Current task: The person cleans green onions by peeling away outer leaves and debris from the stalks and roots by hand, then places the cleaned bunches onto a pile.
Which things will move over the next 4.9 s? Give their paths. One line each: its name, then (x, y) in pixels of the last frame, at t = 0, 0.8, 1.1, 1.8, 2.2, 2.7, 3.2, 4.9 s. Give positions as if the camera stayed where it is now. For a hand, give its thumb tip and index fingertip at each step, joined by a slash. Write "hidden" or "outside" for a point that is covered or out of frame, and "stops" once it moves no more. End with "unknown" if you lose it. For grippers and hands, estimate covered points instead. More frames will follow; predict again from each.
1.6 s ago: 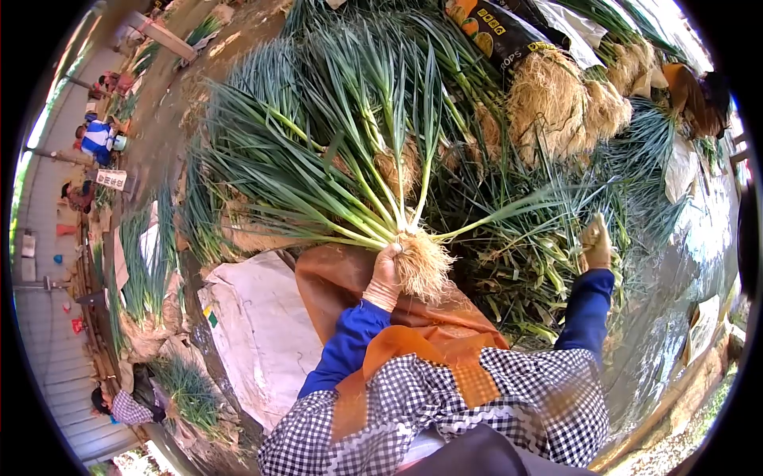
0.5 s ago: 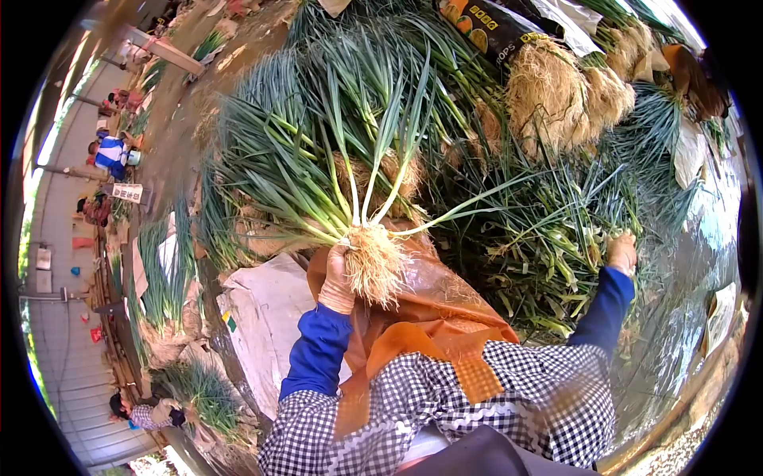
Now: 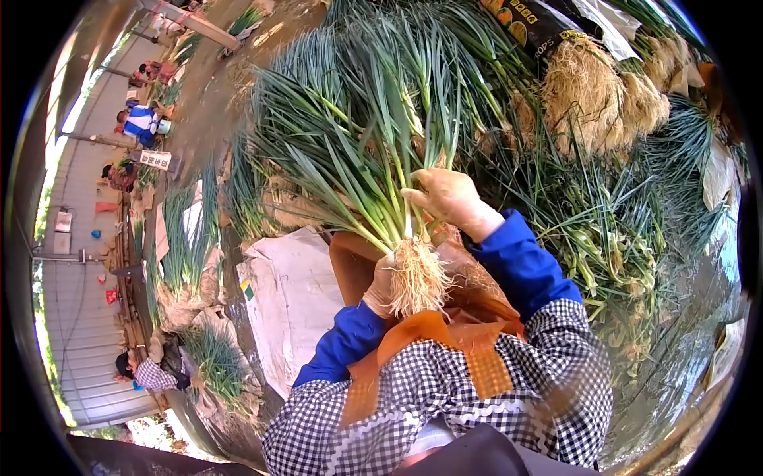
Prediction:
large bunch of green onions: (381, 184) (242, 169) (206, 223) (150, 348) (256, 367) (311, 338) (311, 339) (294, 328)
left hand: (395, 256)/(423, 239) (154, 231)/(172, 178) (119, 274)/(132, 219) (144, 393)/(136, 379) (294, 359)/(294, 352) (369, 344)/(367, 339) (330, 356)/(331, 356) (464, 184)/(467, 179)
right hand: (415, 189)/(421, 171) (327, 195)/(323, 162) (320, 199)/(337, 189) (447, 175)/(462, 180) (495, 201)/(508, 208) (493, 228)/(508, 227) (510, 229)/(523, 227) (490, 183)/(484, 190)

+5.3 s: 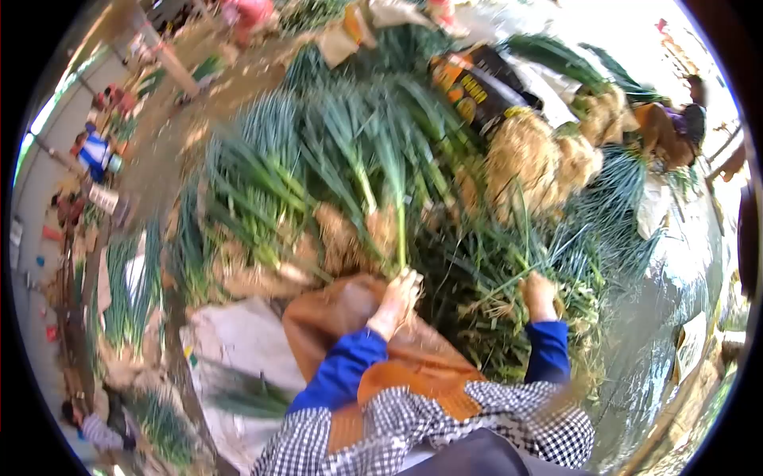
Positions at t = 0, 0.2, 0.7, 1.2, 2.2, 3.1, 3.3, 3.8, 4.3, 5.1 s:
small bunch of green onions: (401, 226) (408, 233) (414, 233) (392, 231) (410, 230) (416, 225) (403, 222) (404, 224) (401, 225) (415, 229)
left hand: (408, 272)/(411, 274) (424, 286)/(433, 294) (415, 298)/(427, 299) (400, 284)/(406, 288) (425, 292)/(424, 287) (426, 290)/(421, 283) (413, 286)/(416, 288) (413, 285)/(422, 293) (409, 284)/(414, 282) (424, 289)/(422, 285)
right hand: (514, 269)/(520, 276) (449, 246)/(437, 254) (419, 233)/(410, 248) (467, 304)/(478, 305) (411, 226)/(408, 237) (414, 259)/(427, 259) (414, 281)/(433, 286) (419, 258)/(410, 263) (467, 282)/(477, 287) (427, 288)/(443, 278)

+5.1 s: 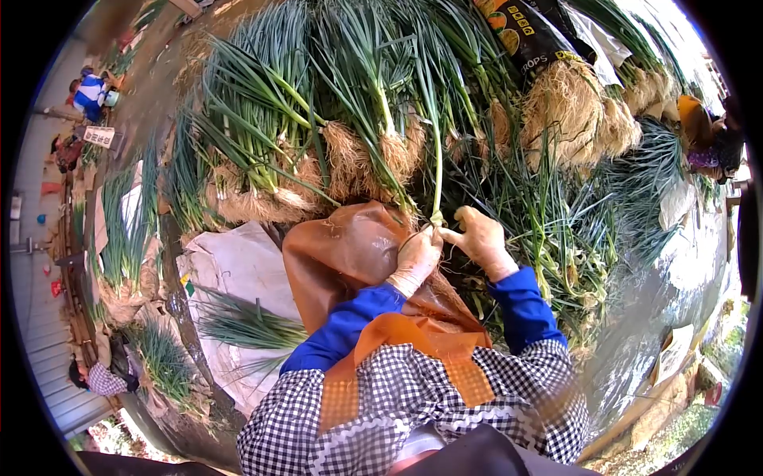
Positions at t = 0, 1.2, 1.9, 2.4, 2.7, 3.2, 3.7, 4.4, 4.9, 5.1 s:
small bunch of green onions: (439, 161) (359, 123) (327, 147) (357, 170) (375, 168) (367, 168) (356, 164) (342, 169) stops
left hand: (441, 232)/(438, 225) (367, 207)/(377, 190) (352, 208)/(357, 204) (395, 231)/(392, 222) (409, 239)/(404, 233) (401, 230)/(393, 228) (390, 231)/(389, 226) (372, 227)/(380, 225) stops
right hand: (444, 231)/(464, 222) (404, 186)/(406, 187) (387, 190)/(399, 179) (454, 247)/(463, 249) (403, 208)/(416, 194) (497, 269)/(501, 273) (372, 172)/(365, 181) (483, 234)/(488, 229) (410, 242)/(419, 245) (384, 224)/(381, 214)

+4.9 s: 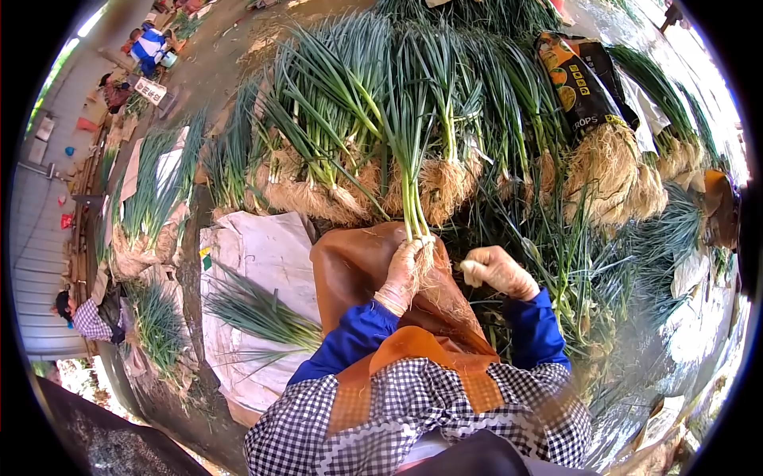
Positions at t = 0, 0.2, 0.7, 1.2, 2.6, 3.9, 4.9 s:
small bunch of green onions: (409, 178) (413, 181) (409, 173) (387, 158) (443, 185) (440, 189) (449, 191)
left hand: (420, 240)/(426, 237) (420, 240)/(427, 238) (421, 235)/(428, 235) (393, 219)/(407, 209) (463, 252)/(454, 253) (461, 246)/(452, 242) (458, 247)/(461, 240)
right hand: (460, 260)/(466, 265) (438, 240)/(435, 231) (433, 220)/(436, 219) (446, 140)/(459, 140) (452, 203)/(465, 202) (492, 259)/(505, 249) (488, 225)/(472, 224)

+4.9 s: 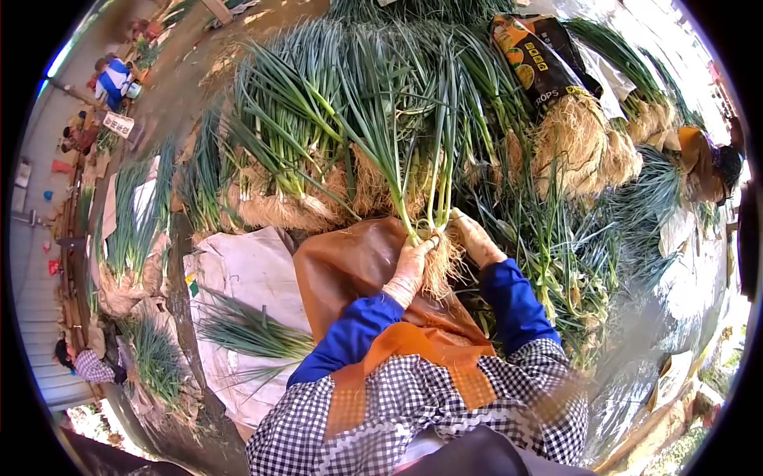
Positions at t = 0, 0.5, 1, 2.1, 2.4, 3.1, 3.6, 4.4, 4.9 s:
small bunch of green onions: (415, 184) (407, 182) (418, 185) (414, 187) (405, 190) (400, 176) (367, 152) (406, 181) (413, 185)
left hand: (432, 238)/(434, 231) (422, 233)/(427, 231) (437, 242)/(443, 237) (441, 244)/(433, 238) (434, 240)/(431, 234) (417, 231)/(427, 226) (380, 213)/(389, 189) (429, 239)/(433, 235) (445, 245)/(440, 236)
right hand: (458, 212)/(443, 213) (429, 213)/(425, 218) (452, 208)/(440, 213) (433, 233)/(435, 221) (461, 262)/(460, 271) (454, 224)/(455, 228) (466, 160)/(473, 156) (454, 253)/(453, 265) (452, 183)/(466, 188)

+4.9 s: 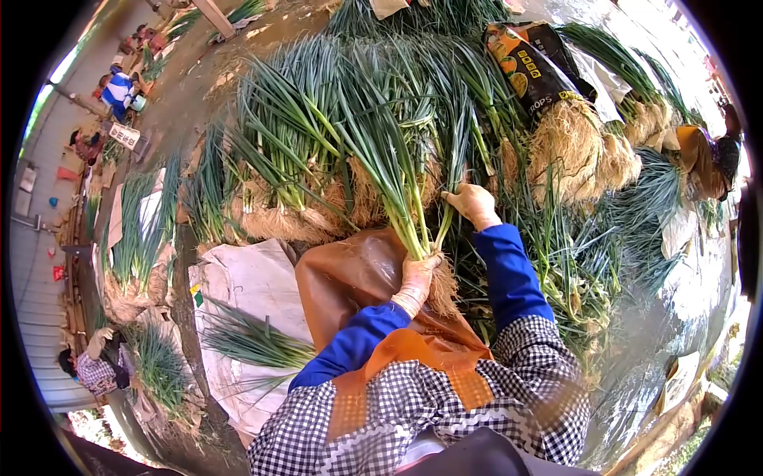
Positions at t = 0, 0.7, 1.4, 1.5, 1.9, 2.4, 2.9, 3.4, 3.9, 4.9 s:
left hand: (441, 255)/(436, 246) (438, 254)/(439, 245) (435, 249)/(440, 245) (435, 251)/(440, 247) (423, 251)/(424, 242) (430, 253)/(434, 247) (438, 253)/(439, 248) (446, 253)/(446, 247) (428, 248)/(437, 242) (438, 260)/(439, 251)
right hand: (447, 193)/(461, 198) (448, 198)/(447, 207) (491, 267)/(496, 267) (474, 236)/(469, 238) (481, 171)/(485, 171) (465, 220)/(455, 222) (451, 245)/(451, 243) (458, 256)/(460, 257) (487, 243)/(483, 248) (443, 231)/(443, 240)

